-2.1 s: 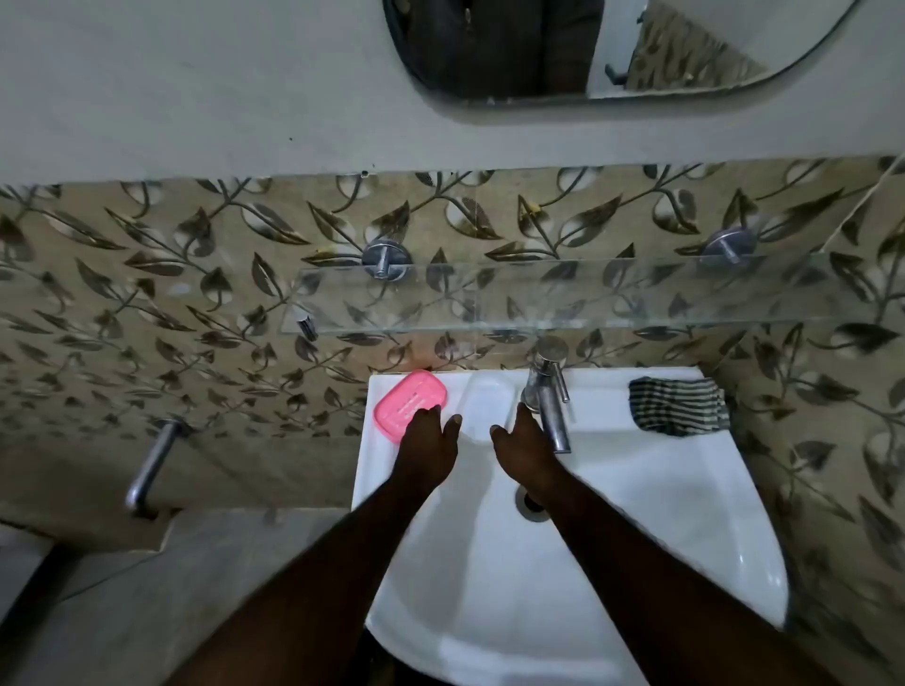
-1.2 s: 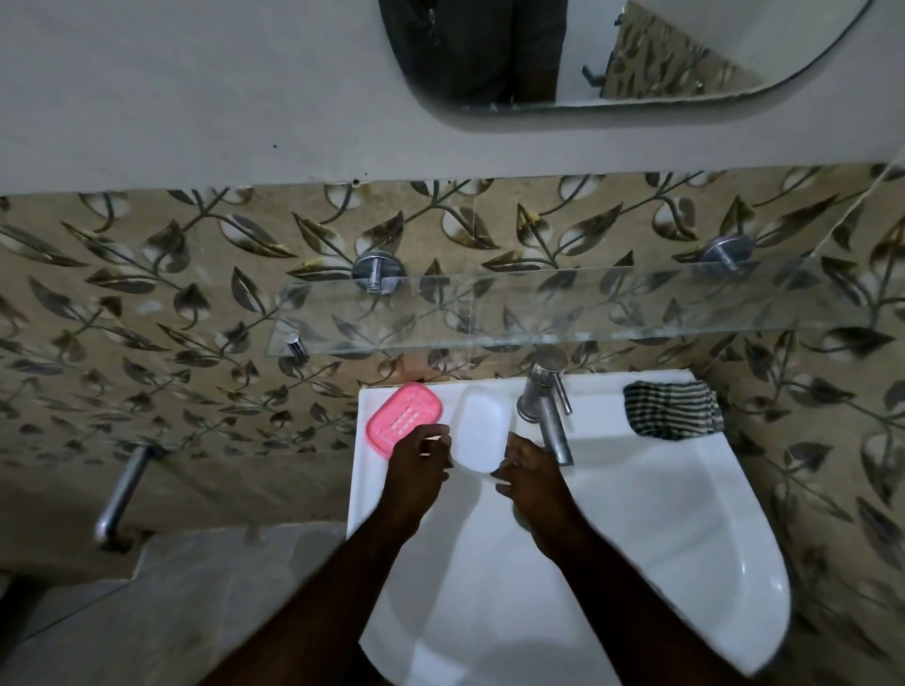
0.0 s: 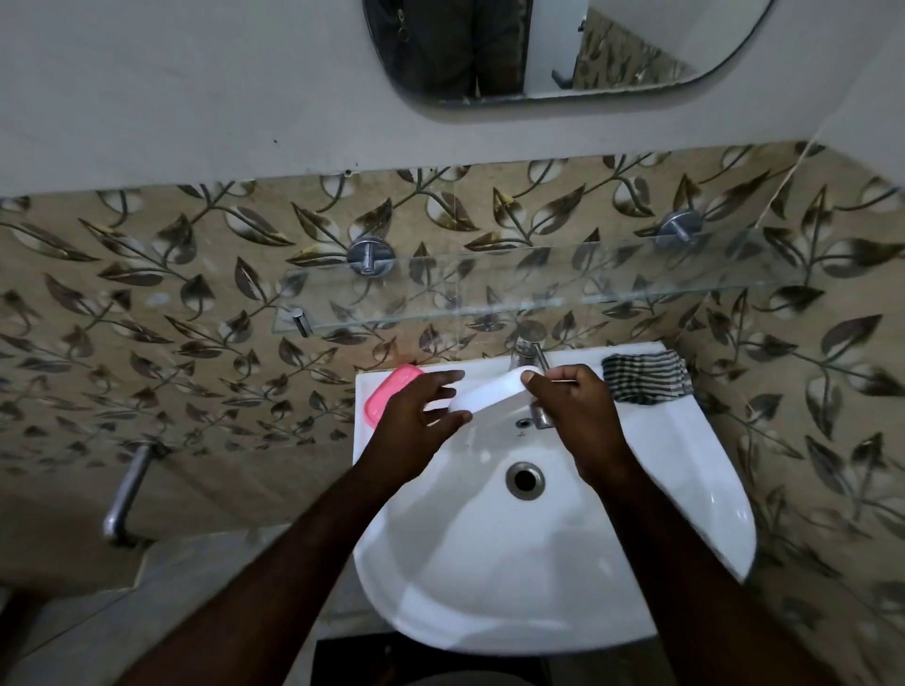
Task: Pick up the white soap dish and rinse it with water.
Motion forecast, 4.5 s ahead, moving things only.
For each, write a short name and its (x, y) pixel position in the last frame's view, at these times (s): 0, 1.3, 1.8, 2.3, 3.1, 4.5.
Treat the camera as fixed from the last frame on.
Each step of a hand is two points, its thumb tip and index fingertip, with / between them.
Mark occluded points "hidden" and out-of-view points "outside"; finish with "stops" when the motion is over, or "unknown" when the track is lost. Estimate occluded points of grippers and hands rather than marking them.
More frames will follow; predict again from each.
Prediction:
white soap dish: (493, 393) (526, 373) (533, 379) (544, 421) (555, 465) (506, 433)
left hand: (467, 413)/(460, 376) (443, 404)/(442, 387) (465, 406)/(465, 391) (464, 390)/(473, 374) (440, 364)/(493, 390) (524, 443)/(499, 424)
right hand: (523, 374)/(541, 378) (549, 372)/(574, 363) (578, 369)/(570, 375) (580, 415)/(570, 363) (579, 431)/(553, 402) (560, 385)/(558, 380)

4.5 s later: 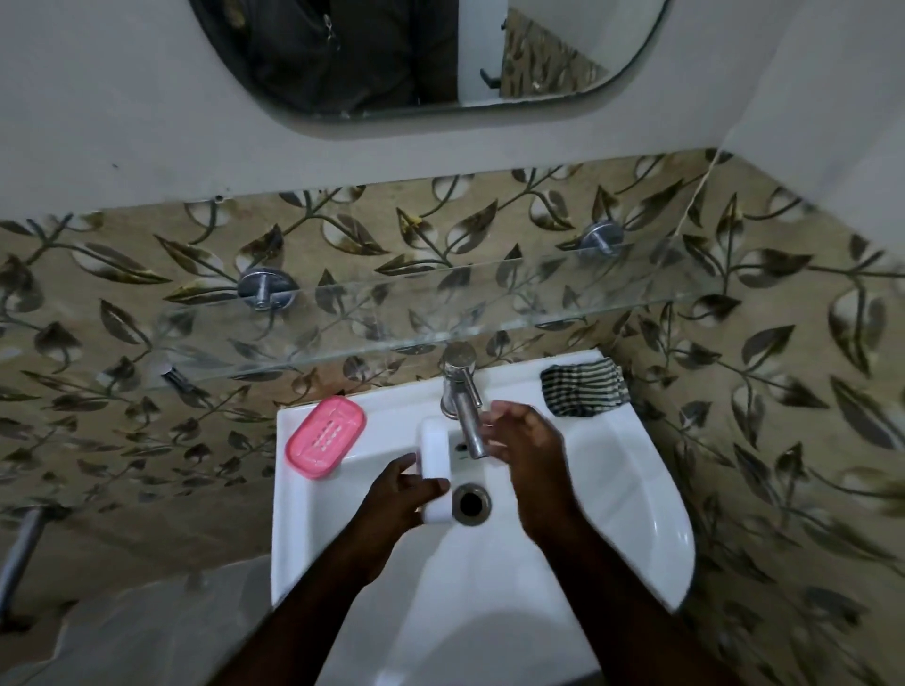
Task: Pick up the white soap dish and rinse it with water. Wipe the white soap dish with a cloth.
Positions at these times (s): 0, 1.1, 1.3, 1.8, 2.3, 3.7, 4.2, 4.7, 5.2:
white soap dish: (436, 471) (429, 465) (446, 468) (444, 444) (415, 449) (392, 444) (367, 439) (368, 439) (393, 413)
checkered cloth: (583, 388) (595, 458) (557, 494) (466, 527) (439, 549) (408, 490) (375, 513) (377, 566) (392, 518)
left hand: (452, 485)/(431, 459) (380, 425)/(445, 423) (401, 427)/(454, 422) (422, 428)/(474, 442) (385, 423)/(447, 428) (376, 416)/(431, 425) (363, 413)/(409, 432) (335, 408)/(398, 407) (367, 391)/(421, 390)
right hand: (488, 416)/(487, 409) (620, 409)/(558, 411) (547, 463)/(537, 439) (442, 487)/(431, 492) (410, 497)/(409, 513) (394, 447)/(384, 467) (363, 464)/(343, 489) (355, 516)/(356, 530) (374, 457)/(370, 476)

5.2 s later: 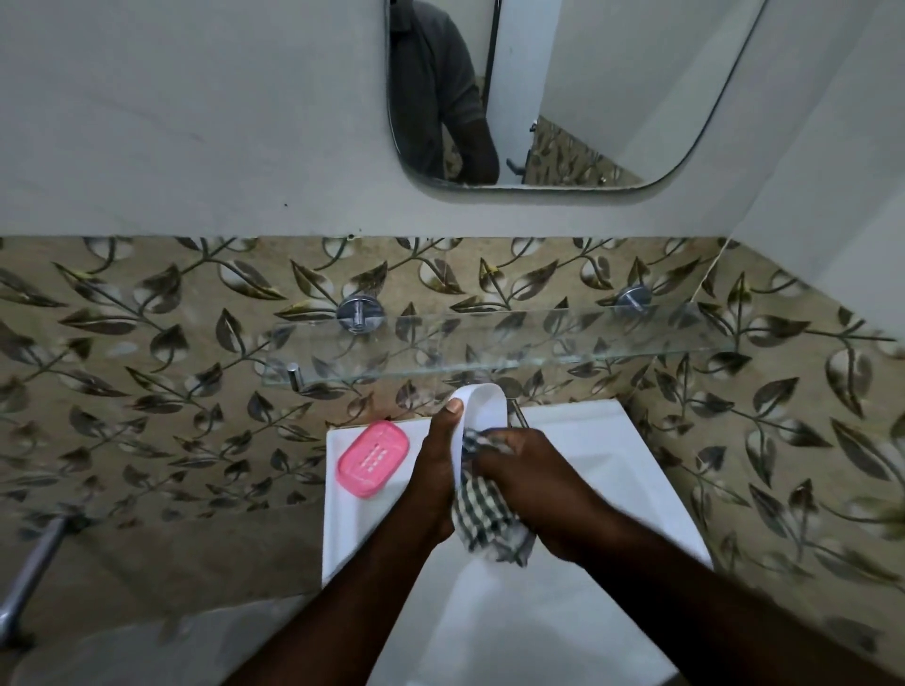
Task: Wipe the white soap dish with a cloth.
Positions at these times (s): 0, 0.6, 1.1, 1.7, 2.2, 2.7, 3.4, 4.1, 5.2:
white soap dish: (478, 421) (474, 401) (474, 423) (457, 436) (452, 441) (464, 432) (446, 448) (450, 451) (452, 437)
checkered cloth: (485, 506) (464, 480) (482, 529) (474, 497) (482, 539) (475, 517) (458, 519) (466, 490) (471, 476)
left hand: (468, 396)/(494, 407) (454, 391)/(497, 410) (463, 381)/(481, 387) (433, 389)/(460, 399) (437, 390)/(454, 405) (434, 400)/(471, 415) (444, 433)/(467, 427) (440, 424)/(461, 420) (441, 406)/(469, 413)
right hand: (472, 451)/(466, 469) (465, 438)/(453, 437) (463, 499)/(450, 487) (490, 518)/(455, 472) (464, 517)/(436, 489) (458, 490)/(452, 475) (447, 511)/(422, 476) (479, 507)/(452, 464) (480, 497)/(453, 455)

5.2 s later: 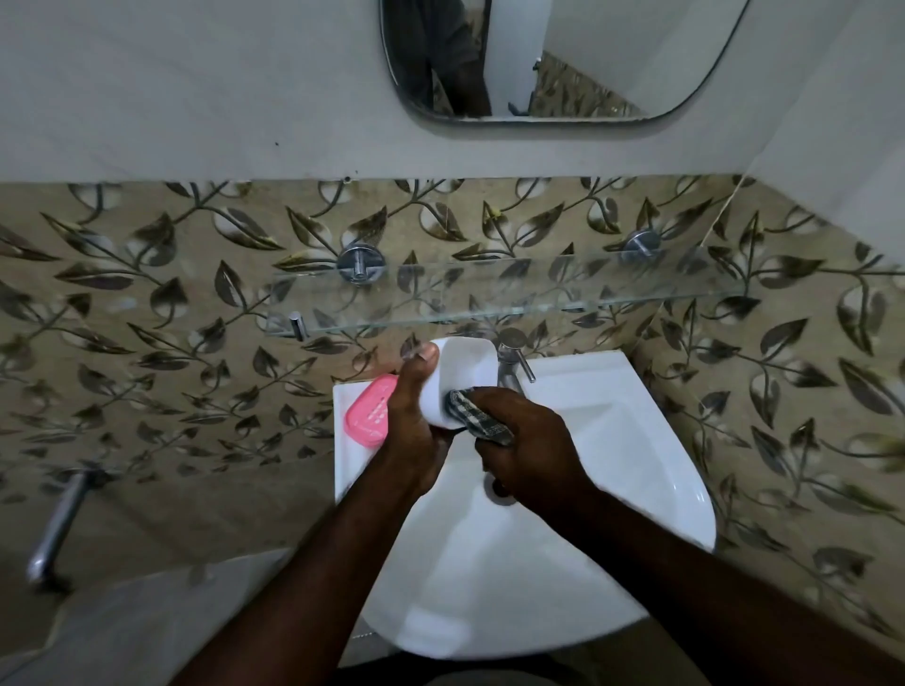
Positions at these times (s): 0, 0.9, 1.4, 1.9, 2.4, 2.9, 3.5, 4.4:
white soap dish: (458, 379) (465, 383) (455, 375) (442, 386) (457, 373) (452, 392) (457, 362) (542, 382)
checkered cloth: (478, 419) (481, 424) (482, 425) (461, 450) (468, 424) (466, 447) (465, 441) (548, 442)
left hand: (447, 349)/(475, 355) (454, 351)/(482, 359) (417, 335)/(465, 353) (425, 340)/(445, 353) (448, 326)/(463, 347) (435, 341)/(464, 358) (447, 334)/(494, 379) (533, 312)/(540, 328)
right hand: (487, 438)/(460, 399) (492, 439)/(467, 404) (483, 437)/(464, 403) (480, 464)/(445, 417) (499, 442)/(457, 412) (495, 458)/(450, 434) (448, 416)/(427, 388) (556, 454)/(525, 421)

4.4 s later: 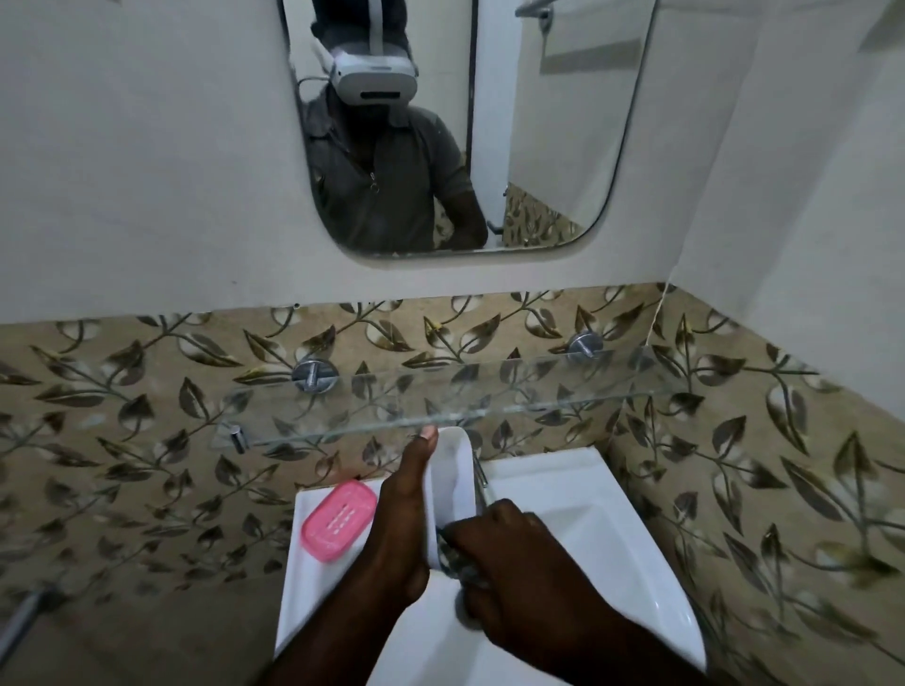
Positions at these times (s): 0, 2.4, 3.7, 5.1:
white soap dish: (450, 495) (415, 459) (413, 486) (403, 494)
checkered cloth: (458, 560) (425, 531) (440, 583) (418, 488)
left hand: (437, 425)/(452, 439) (405, 433)/(439, 452) (411, 440)/(425, 441) (239, 483)/(343, 472)
right hand: (466, 575)/(435, 537) (393, 487)/(399, 511) (393, 558)/(403, 547) (420, 484)/(416, 476)

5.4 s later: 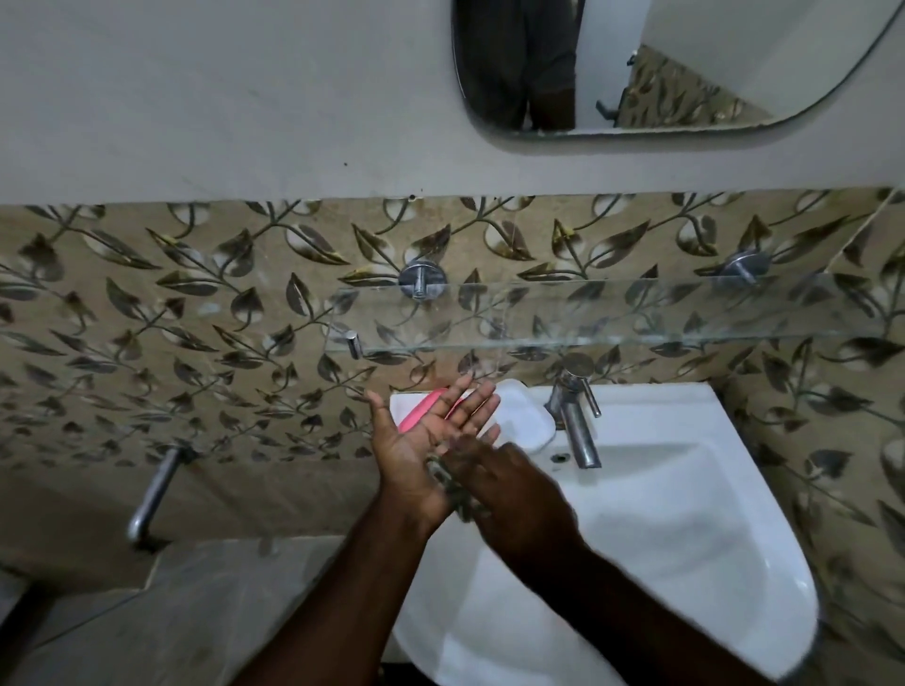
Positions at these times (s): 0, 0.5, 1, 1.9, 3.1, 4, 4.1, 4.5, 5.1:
white soap dish: (520, 417) (520, 417) (520, 417) (520, 417) (562, 448) (520, 475) (502, 474) (511, 476) (471, 474)
checkered cloth: (452, 487) (499, 473) (474, 410) (457, 525) (596, 532) (577, 565) (584, 545) (573, 450) (473, 434)
left hand: (375, 382)/(471, 379) (385, 383)/(483, 379) (432, 388)/(503, 402) (439, 393)/(528, 407) (558, 444)/(554, 445) (526, 425)/(542, 438) (488, 424)/(526, 438) (485, 402)/(523, 438) (446, 410)/(475, 419)
right hand: (473, 499)/(440, 454) (511, 478)/(489, 435) (457, 460)/(438, 441) (462, 542)/(443, 517) (578, 487)/(592, 457) (543, 545)/(546, 459) (560, 536)/(567, 465) (590, 451)/(554, 402) (487, 454)/(460, 407)

